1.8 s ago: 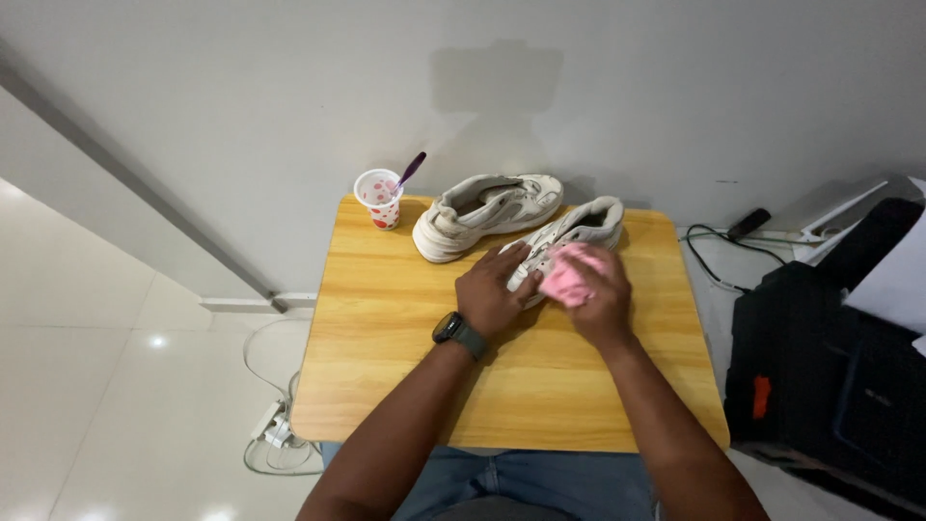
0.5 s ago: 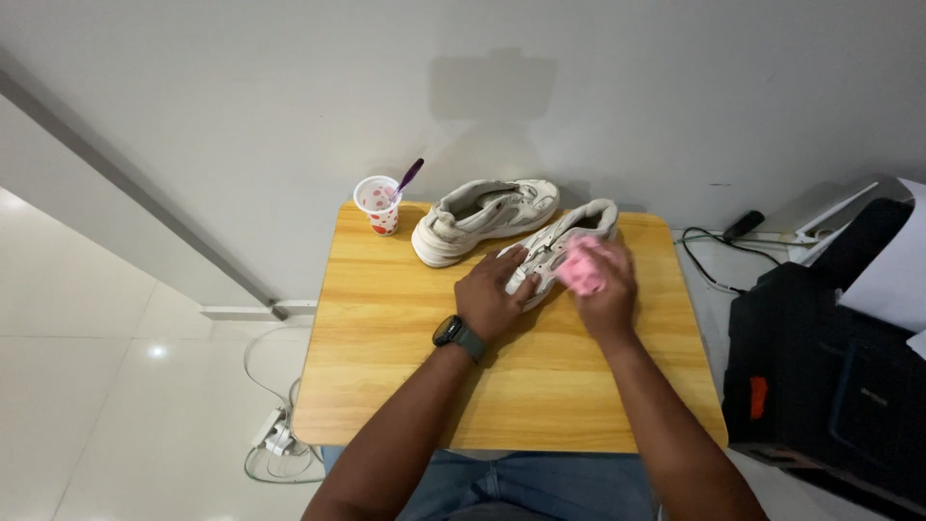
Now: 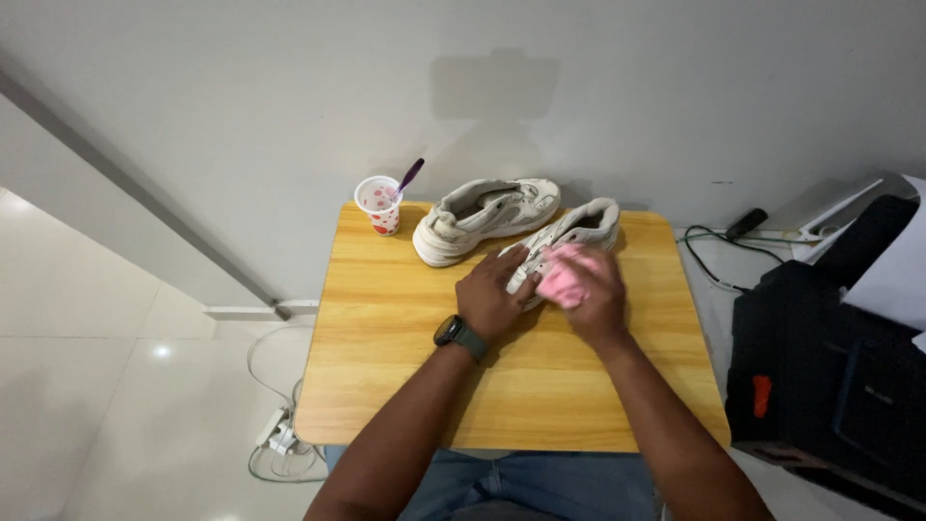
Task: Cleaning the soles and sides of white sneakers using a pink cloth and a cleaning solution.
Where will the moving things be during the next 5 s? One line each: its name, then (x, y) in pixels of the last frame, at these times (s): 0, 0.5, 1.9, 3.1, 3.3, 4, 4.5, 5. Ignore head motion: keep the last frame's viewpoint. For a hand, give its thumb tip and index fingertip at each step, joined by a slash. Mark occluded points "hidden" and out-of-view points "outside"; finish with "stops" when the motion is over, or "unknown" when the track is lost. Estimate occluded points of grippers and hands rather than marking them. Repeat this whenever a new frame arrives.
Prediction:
pink cloth: (566, 276) (556, 284) (565, 276) (567, 275) (592, 255) (555, 284) stops
right hand: (559, 280)/(555, 256) (591, 263)/(590, 244) (563, 274)/(571, 252) (549, 276)/(563, 254) (582, 261)/(593, 242) (551, 293)/(549, 268) (538, 296)/(543, 271) (539, 299)/(540, 270)

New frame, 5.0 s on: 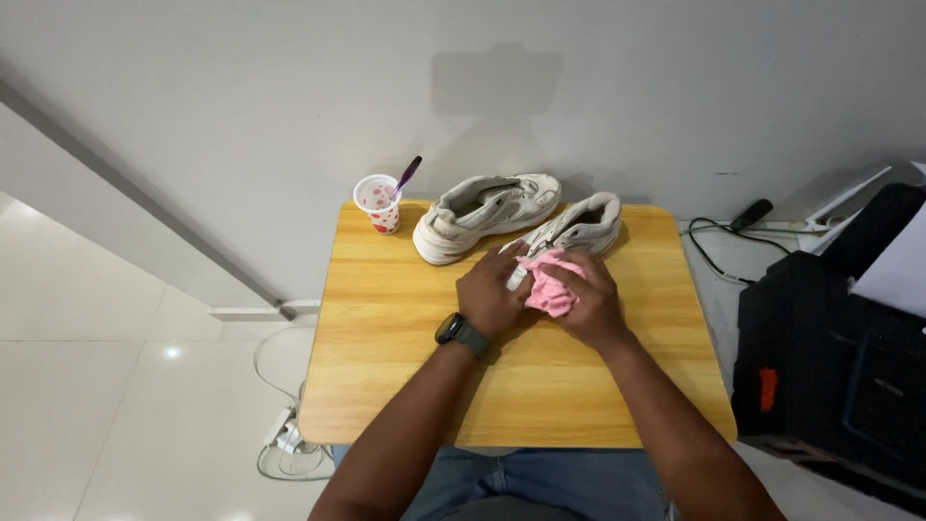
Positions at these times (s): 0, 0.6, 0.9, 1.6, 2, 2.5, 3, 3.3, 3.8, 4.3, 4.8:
pink cloth: (551, 282) (567, 271) (581, 261) (558, 278) (571, 270) (579, 262) (592, 253) (580, 260) (582, 258) (576, 262) (584, 257)
right hand: (541, 295)/(540, 266) (554, 279)/(564, 254) (567, 266)/(579, 247) (545, 295)/(557, 260) (566, 269)/(579, 245) (563, 267)/(576, 250) (585, 264)/(594, 244) (569, 266)/(579, 246) (575, 262)/(582, 242) (562, 266)/(576, 246) (583, 255)/(598, 235)

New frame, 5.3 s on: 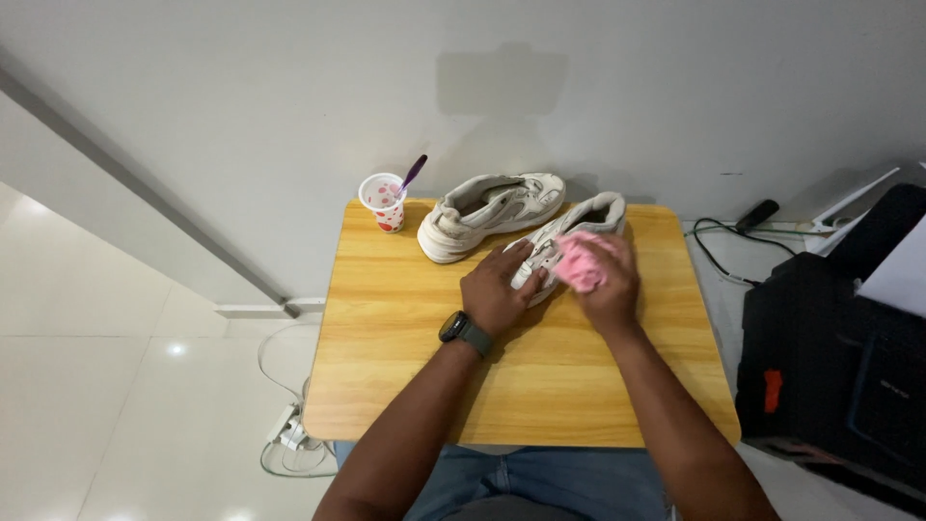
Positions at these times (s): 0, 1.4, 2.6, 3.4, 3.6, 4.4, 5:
pink cloth: (580, 262) (555, 282) (562, 280) (617, 237) (560, 277) (606, 242) (608, 242)
right hand: (567, 267)/(581, 250) (535, 292)/(546, 265) (555, 288)/(557, 261) (605, 244)/(620, 228) (550, 285)/(554, 261) (599, 246)/(612, 228) (597, 247)/(609, 231)

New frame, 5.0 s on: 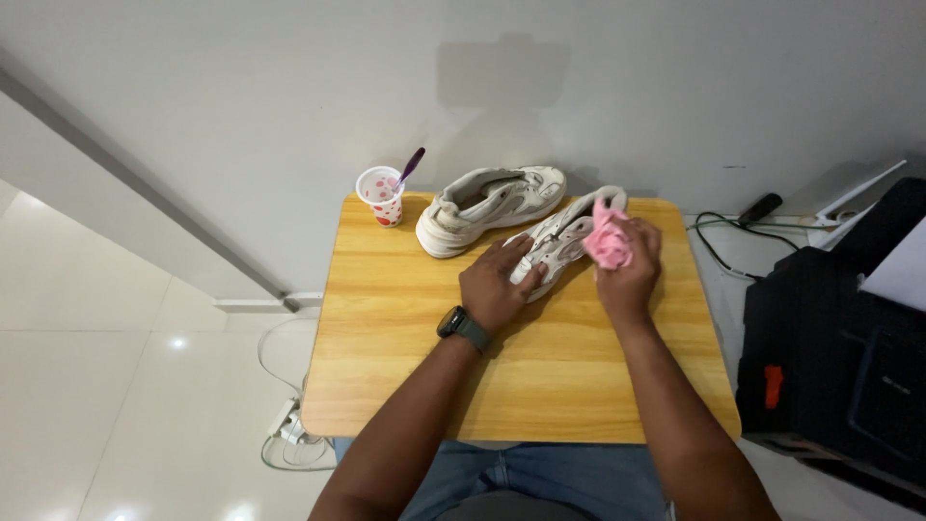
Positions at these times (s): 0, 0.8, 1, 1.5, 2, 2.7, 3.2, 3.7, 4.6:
pink cloth: (608, 236) (560, 274) (594, 245) (571, 262) (562, 271) (579, 254) (561, 273) (594, 242) (565, 271)
right hand: (596, 242)/(609, 226) (542, 289)/(552, 260) (583, 247)/(594, 232) (553, 272)/(569, 248) (546, 289)/(559, 255) (561, 259)/(580, 239) (550, 281)/(555, 258) (589, 247)/(596, 228) (555, 291)/(559, 254)

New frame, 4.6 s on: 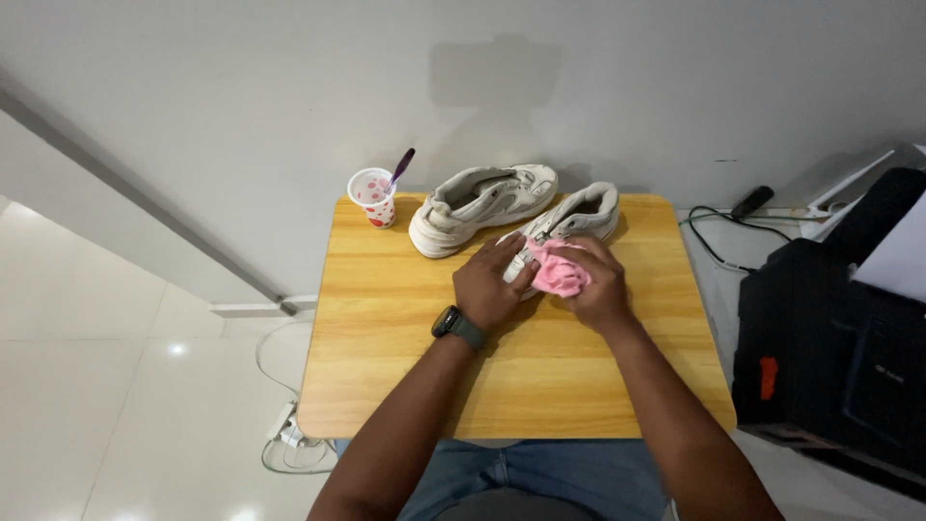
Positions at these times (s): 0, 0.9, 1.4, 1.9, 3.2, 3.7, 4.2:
pink cloth: (560, 269) (626, 223) (568, 265) (575, 258) (567, 267) stops
right hand: (550, 290)/(554, 251) (612, 228)/(637, 213) (561, 283)/(567, 255) (564, 269)/(572, 252) (553, 288)/(560, 256) (552, 279)/(560, 257) (552, 278)/(560, 255)

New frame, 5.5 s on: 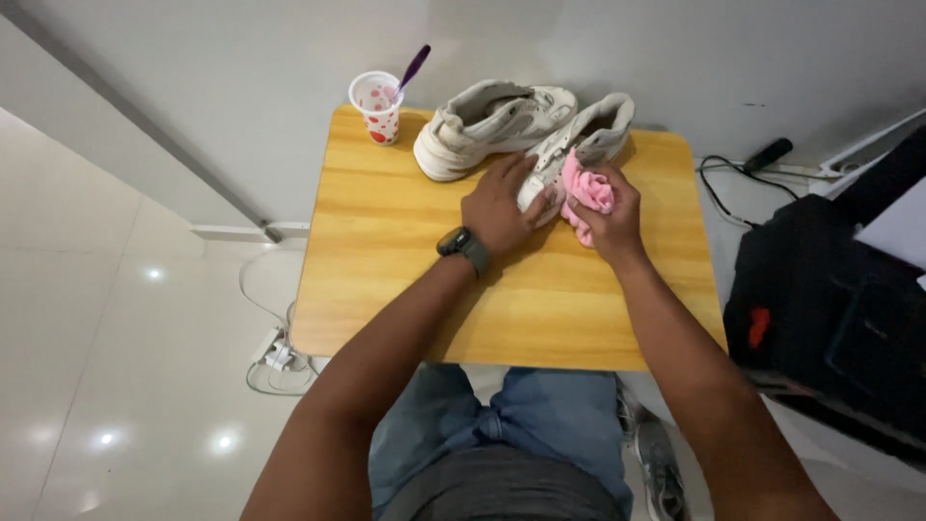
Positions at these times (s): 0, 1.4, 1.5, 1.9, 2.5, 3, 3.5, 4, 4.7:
pink cloth: (586, 192) (656, 150) (660, 164) (575, 182) (630, 227) (626, 236) (619, 162) (623, 158) (614, 159)
white sneaker: (573, 148) (565, 161) (565, 161) (572, 160) (625, 203) (578, 211) (557, 173) stops
white sneaker: (492, 124) (492, 124) (492, 124) (475, 117) (538, 112) (527, 112) stops
left hand: (545, 194)/(533, 156) (475, 153)/(458, 124) (458, 155)/(436, 109) (447, 161)/(446, 144) (512, 125)/(504, 109) (529, 235)/(524, 141) (532, 194)/(508, 141) (535, 203)/(521, 147) (534, 196)/(522, 156)
right hand: (568, 200)/(580, 175) (651, 147)/(653, 157) (649, 166)/(652, 162) (566, 194)/(566, 150) (624, 236)/(613, 194) (636, 247)/(606, 222) (612, 159)/(636, 139) (611, 174)/(623, 151) (599, 187)/(615, 154)

